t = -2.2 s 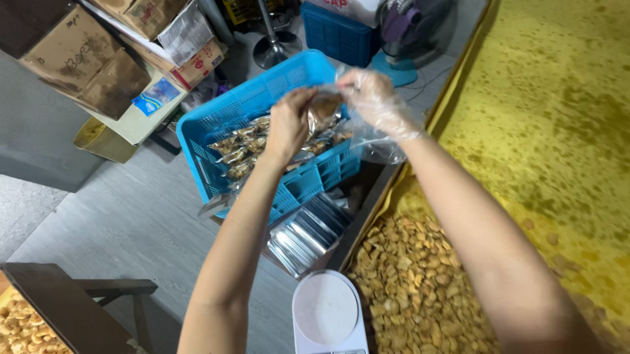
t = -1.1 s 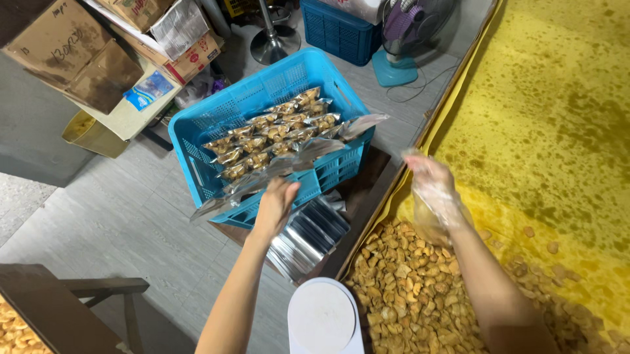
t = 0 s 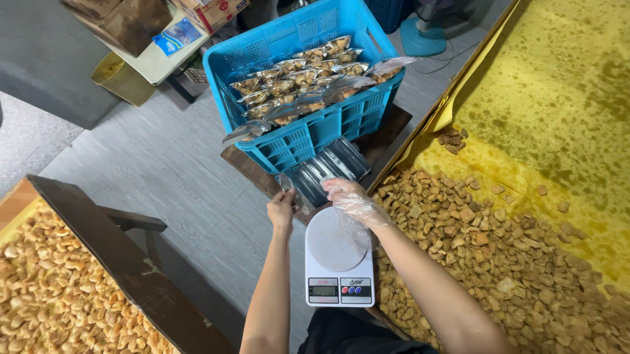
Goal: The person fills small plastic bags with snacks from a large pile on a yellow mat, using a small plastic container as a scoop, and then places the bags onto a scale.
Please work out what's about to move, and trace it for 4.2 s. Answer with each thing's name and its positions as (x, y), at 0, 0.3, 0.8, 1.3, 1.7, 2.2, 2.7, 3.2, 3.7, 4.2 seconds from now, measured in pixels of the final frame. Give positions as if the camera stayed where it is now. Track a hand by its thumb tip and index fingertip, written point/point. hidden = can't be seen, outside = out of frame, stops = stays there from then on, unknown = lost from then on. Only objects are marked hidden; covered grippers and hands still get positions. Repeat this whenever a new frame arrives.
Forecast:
clear and silver plastic pouch: (307, 187) (324, 176) (479, 224) (518, 267) (522, 263) (564, 266) (511, 264) (525, 275) (537, 282) (576, 301)
left hand: (292, 190)/(294, 193) (343, 195)/(343, 192) (476, 260)/(468, 258) (501, 273)/(505, 274) (491, 271)/(528, 256) (512, 286)/(524, 237) (458, 216)/(463, 209) (472, 220)/(467, 227) (480, 225)/(478, 230) (504, 238)/(502, 227)
right hand: (333, 197)/(326, 186) (369, 195)/(363, 187) (492, 262)/(477, 262) (533, 288)/(540, 286) (542, 287)/(549, 277) (567, 292)/(550, 268) (573, 319)/(553, 289) outside (600, 350)/(603, 333) (611, 345)/(588, 313)

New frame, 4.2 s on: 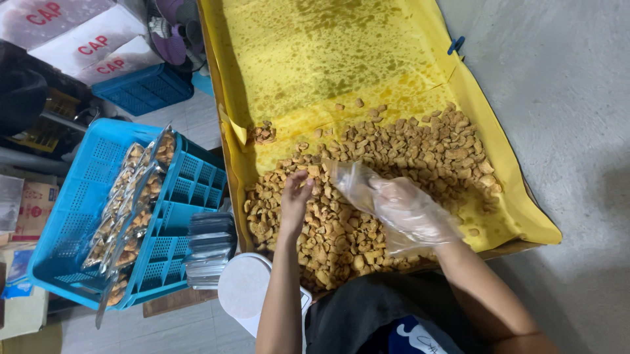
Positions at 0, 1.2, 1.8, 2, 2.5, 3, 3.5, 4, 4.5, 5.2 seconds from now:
clear and silver plastic pouch: (354, 185) (342, 177) (338, 179) (333, 183) (314, 200) (321, 183) (314, 199) (304, 196) (305, 203) (300, 210)
pile of golden snack pieces: (354, 216) (384, 181) (392, 190) (386, 191) (367, 193) (376, 183) (361, 184) (360, 176) (367, 169) (350, 195)
left hand: (313, 182)/(309, 174) (315, 192)/(323, 166) (307, 204)/(310, 173) (307, 207)/(310, 175) (288, 221)/(290, 190) (296, 203)/(299, 174) (288, 219)/(289, 194) (280, 219)/(279, 194) (282, 224)/(282, 199) (277, 230)/(279, 207)
right hand: (391, 189)/(367, 184) (423, 152)/(427, 134) (374, 193)/(373, 177) (453, 183)/(467, 164) (412, 172)/(408, 171) (366, 187)/(354, 176) (412, 114)/(433, 92) (383, 146)/(380, 138) (335, 194)/(326, 171) (396, 181)/(397, 174)

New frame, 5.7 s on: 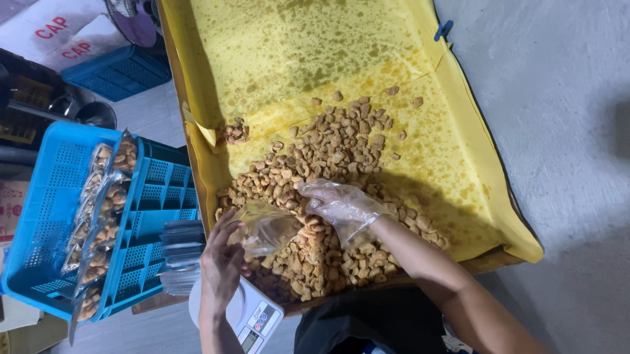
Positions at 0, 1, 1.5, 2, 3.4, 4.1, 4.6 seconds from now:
clear and silver plastic pouch: (266, 228) (259, 212) (249, 210) (235, 232) (220, 247) (215, 258) (220, 265)
pile of golden snack pieces: (325, 206) (320, 216) (317, 215) (316, 210) (315, 223) (315, 213) (319, 219)
left hand: (237, 250)/(241, 223) (233, 237)/(235, 214) (227, 231)/(230, 209) (212, 256)/(214, 229) (197, 278)/(196, 249) (199, 287)/(190, 255) (204, 293)/(195, 261)
right hand: (311, 216)/(298, 193) (314, 158)/(316, 146) (304, 169)/(306, 156) (295, 115)/(294, 110) (251, 193)/(244, 170) (288, 281)/(277, 262) (310, 215)/(313, 190)

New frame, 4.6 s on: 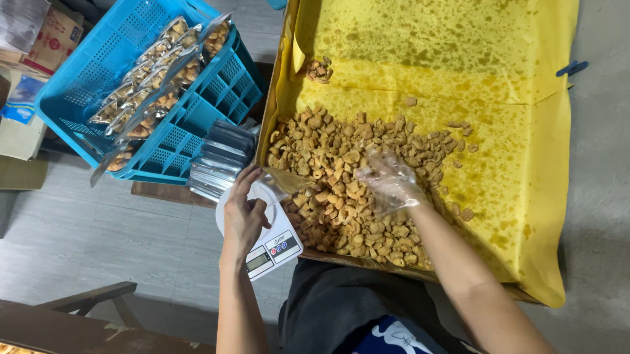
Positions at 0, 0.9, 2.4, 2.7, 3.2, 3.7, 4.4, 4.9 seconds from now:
clear and silver plastic pouch: (283, 184) (304, 180) (299, 167) (292, 165) (304, 163) (310, 176) (336, 164) (367, 165)
pile of golden snack pieces: (354, 187) (365, 186) (354, 185) (354, 185) (354, 185) (377, 182) (399, 210) (399, 210)
left hand: (259, 203)/(261, 170) (280, 192)/(288, 161) (276, 186)/(281, 155) (270, 189)/(274, 159) (281, 184)/(285, 150) (285, 187)/(294, 156) (328, 176)/(335, 140) (367, 178)/(363, 140)
right hand: (359, 178)/(368, 156) (384, 194)/(375, 191) (338, 78)/(340, 74) (344, 76)/(338, 67) (382, 146)/(384, 133) (345, 200)/(353, 166) (406, 150)/(391, 133) (408, 124)/(396, 107)

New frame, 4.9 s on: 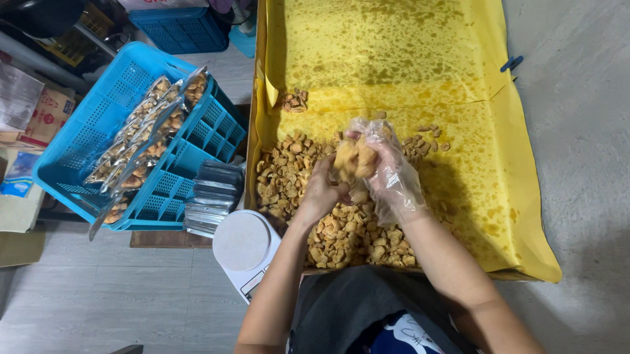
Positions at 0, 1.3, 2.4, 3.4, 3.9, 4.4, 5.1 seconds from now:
clear and silver plastic pouch: (345, 179) (276, 166) (331, 179) (350, 173) (318, 171) (342, 159) (350, 178)
left hand: (346, 191)/(338, 157) (264, 179)/(246, 147) (327, 195)/(324, 155) (340, 184)/(339, 154) (302, 182)/(303, 145) (315, 162)/(312, 128) (332, 182)/(350, 153)
right hand: (370, 137)/(359, 124) (366, 213)/(385, 189) (409, 137)/(383, 126) (386, 141)/(373, 124) (388, 181)/(380, 183) (355, 186)/(352, 182) (357, 179)/(346, 158)

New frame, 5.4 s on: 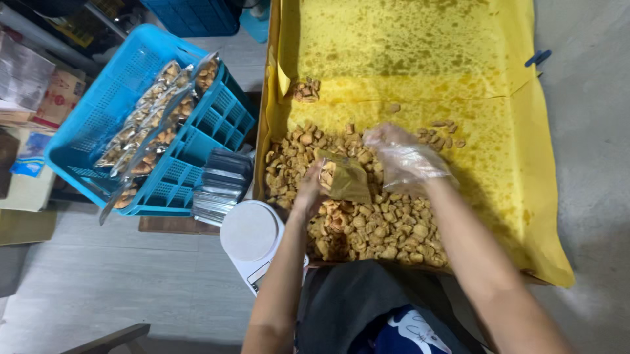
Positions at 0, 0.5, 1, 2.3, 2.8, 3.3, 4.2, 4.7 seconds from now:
clear and silver plastic pouch: (344, 179) (369, 178) (384, 159) (383, 159) (368, 156) (342, 188) (353, 168) (362, 162)
left hand: (316, 162)/(317, 161) (352, 162)/(362, 164) (336, 171)/(340, 163) (326, 166)/(337, 172) (364, 157)/(372, 156) (326, 192)/(338, 174) (342, 185)/(344, 148) (364, 180)/(360, 141)
right hand: (383, 149)/(365, 140) (371, 168)/(378, 170) (442, 151)/(429, 136) (423, 140)/(424, 133) (372, 163)/(365, 156) (383, 150)/(387, 143) (402, 148)/(396, 130) (397, 142)/(381, 120)

